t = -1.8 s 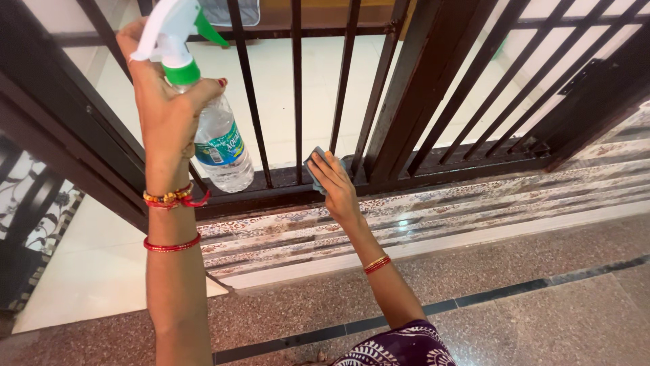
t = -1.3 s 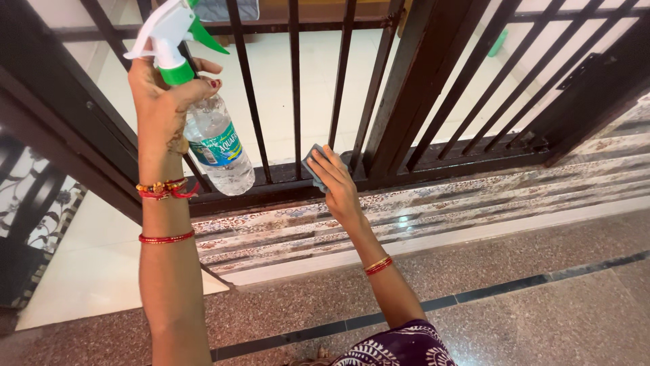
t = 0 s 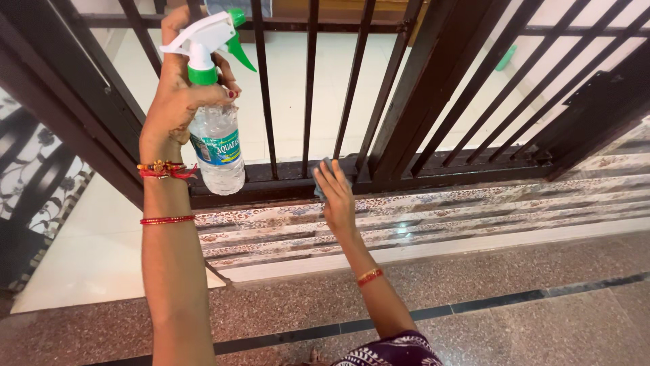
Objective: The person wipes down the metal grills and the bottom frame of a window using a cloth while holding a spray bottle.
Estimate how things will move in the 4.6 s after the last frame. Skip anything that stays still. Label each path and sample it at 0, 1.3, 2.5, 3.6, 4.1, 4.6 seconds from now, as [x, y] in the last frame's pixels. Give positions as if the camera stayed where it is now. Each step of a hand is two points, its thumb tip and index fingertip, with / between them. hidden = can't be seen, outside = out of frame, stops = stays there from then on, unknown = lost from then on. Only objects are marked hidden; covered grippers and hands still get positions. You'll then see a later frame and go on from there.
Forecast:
grey-blue cloth: [321, 183] [285, 178] [284, 185] [353, 163] [368, 180] [314, 192]
right hand: [330, 187]/[315, 171] [283, 183]/[281, 175] [285, 192]/[283, 178] [357, 178]/[351, 155] [360, 194]/[359, 176] [312, 201]/[305, 189]

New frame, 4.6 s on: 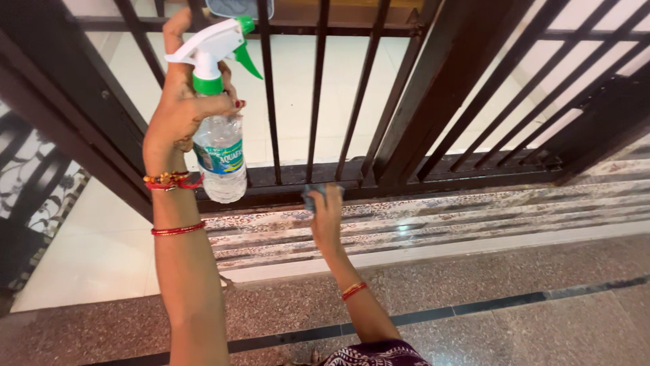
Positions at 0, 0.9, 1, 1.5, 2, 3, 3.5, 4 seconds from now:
grey-blue cloth: [319, 196] [278, 195] [310, 193] [313, 192] [319, 192] [333, 191] [254, 195] [328, 191]
right hand: [317, 206]/[310, 193] [282, 198]/[274, 188] [311, 195]/[304, 190] [310, 199]/[305, 185] [215, 211]/[196, 190] [331, 204]/[321, 179] [260, 201]/[247, 188] [340, 202]/[324, 180]

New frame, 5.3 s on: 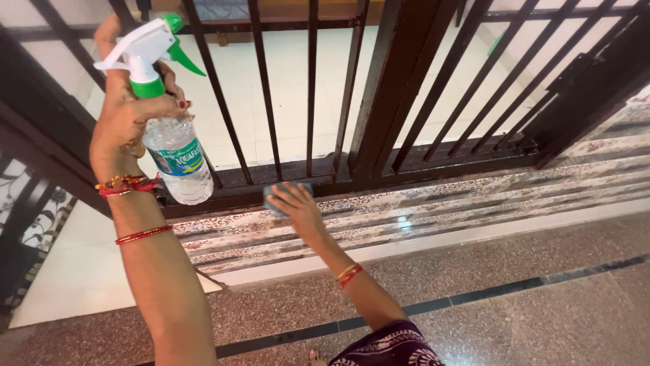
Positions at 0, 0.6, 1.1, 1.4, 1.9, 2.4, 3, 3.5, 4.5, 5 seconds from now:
clear spray bottle with white and green trigger: [170, 133] [174, 133] [169, 133] [168, 131] [165, 135] [167, 134] [169, 137] [171, 136] [161, 137] [158, 139]
grey-blue cloth: [282, 197] [427, 51] [366, 119] [351, 164] [419, 51] [405, 94] [384, 160] [372, 62] [310, 186] [235, 204]
left hand: [179, 112]/[123, 25] [180, 111]/[155, 44] [175, 108]/[151, 40] [177, 112]/[131, 29] [174, 112]/[117, 28] [175, 113]/[118, 30] [176, 114]/[135, 37] [181, 108]/[154, 42] [174, 115]/[121, 30] [174, 119]/[117, 30]
right hand: [290, 208]/[267, 196] [421, 67]/[431, 38] [349, 130]/[344, 124] [347, 181]/[344, 163] [392, 74]/[445, 38] [389, 96]/[424, 76] [375, 153]/[398, 142] [356, 65]/[382, 35] [300, 191]/[310, 177] [215, 216]/[197, 206]

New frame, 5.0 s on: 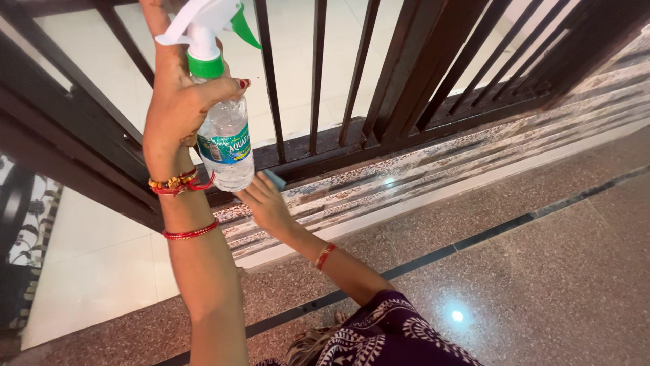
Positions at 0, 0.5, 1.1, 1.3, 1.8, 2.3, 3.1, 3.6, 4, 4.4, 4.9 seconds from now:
clear spray bottle with white and green trigger: [220, 118] [216, 120] [223, 115] [219, 118] [228, 109] [216, 126] [194, 124] [191, 122] [193, 118] [192, 119] [246, 129]
grey-blue cloth: [271, 182] [270, 182] [310, 167] [272, 181] [315, 163] [400, 128] [438, 62] [406, 132] [426, 120] [504, 11] [451, 38]
left hand: [235, 94]/outside [237, 90]/outside [235, 93]/outside [231, 94]/[176, 6] [236, 82]/[211, 21] [232, 90]/[211, 49] [215, 101]/[198, 71] [209, 95]/[196, 68] [202, 90]/[192, 66] [196, 90]/[188, 72] [265, 129]/[233, 100]
right hand: [252, 197]/[235, 189] [278, 186]/[260, 179] [305, 170]/[305, 156] [267, 188]/[252, 170] [323, 175]/[308, 151] [413, 127]/[400, 124] [435, 69]/[457, 41] [412, 138]/[415, 116] [429, 132]/[424, 122] [500, 20]/[504, 2] [450, 53]/[459, 34]

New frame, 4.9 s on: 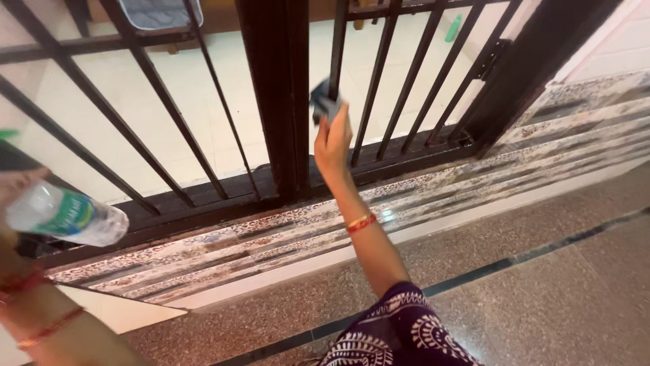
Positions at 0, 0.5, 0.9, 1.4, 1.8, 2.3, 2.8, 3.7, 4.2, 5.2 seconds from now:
clear spray bottle with white and green trigger: [43, 208] [237, 224] [282, 181] [290, 165] [292, 166] [297, 163] [298, 167] stops
grey-blue cloth: [324, 102] [320, 153] [371, 123] [358, 48] [343, 114] [348, 153] [438, 73] [367, 145] [361, 208] [401, 96]
left hand: [66, 208]/[32, 177] [242, 209]/[218, 165] [291, 169]/[278, 127] [299, 150]/[292, 115] [299, 149]/[292, 117] [301, 146]/[297, 114] [303, 150]/[298, 118] [300, 150]/[293, 118] [300, 150]/[294, 117] [303, 152]/[299, 122]
right hand: [325, 117]/[333, 98] [327, 167]/[326, 145] [366, 135]/[367, 122] [357, 53]/[360, 29] [346, 116]/[343, 102] [353, 161]/[346, 156] [431, 92]/[427, 79] [375, 158]/[376, 142] [370, 212]/[390, 226] [407, 100]/[420, 70]

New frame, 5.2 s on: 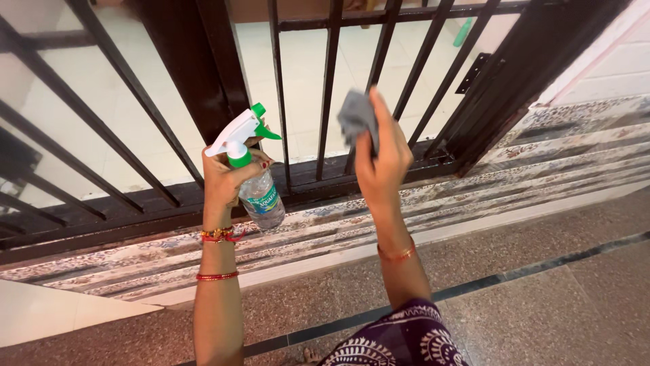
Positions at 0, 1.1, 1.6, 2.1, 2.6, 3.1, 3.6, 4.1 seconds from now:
grey-blue cloth: [357, 118] [312, 173] [359, 193] [337, 188] [326, 186] [396, 174] [307, 186] [351, 186]
right hand: [367, 122]/[375, 93] [325, 176]/[321, 163] [365, 203]/[362, 188] [338, 188]/[328, 179] [339, 192]/[325, 179] [399, 176]/[396, 167] [303, 196]/[291, 181] [362, 187]/[350, 175]

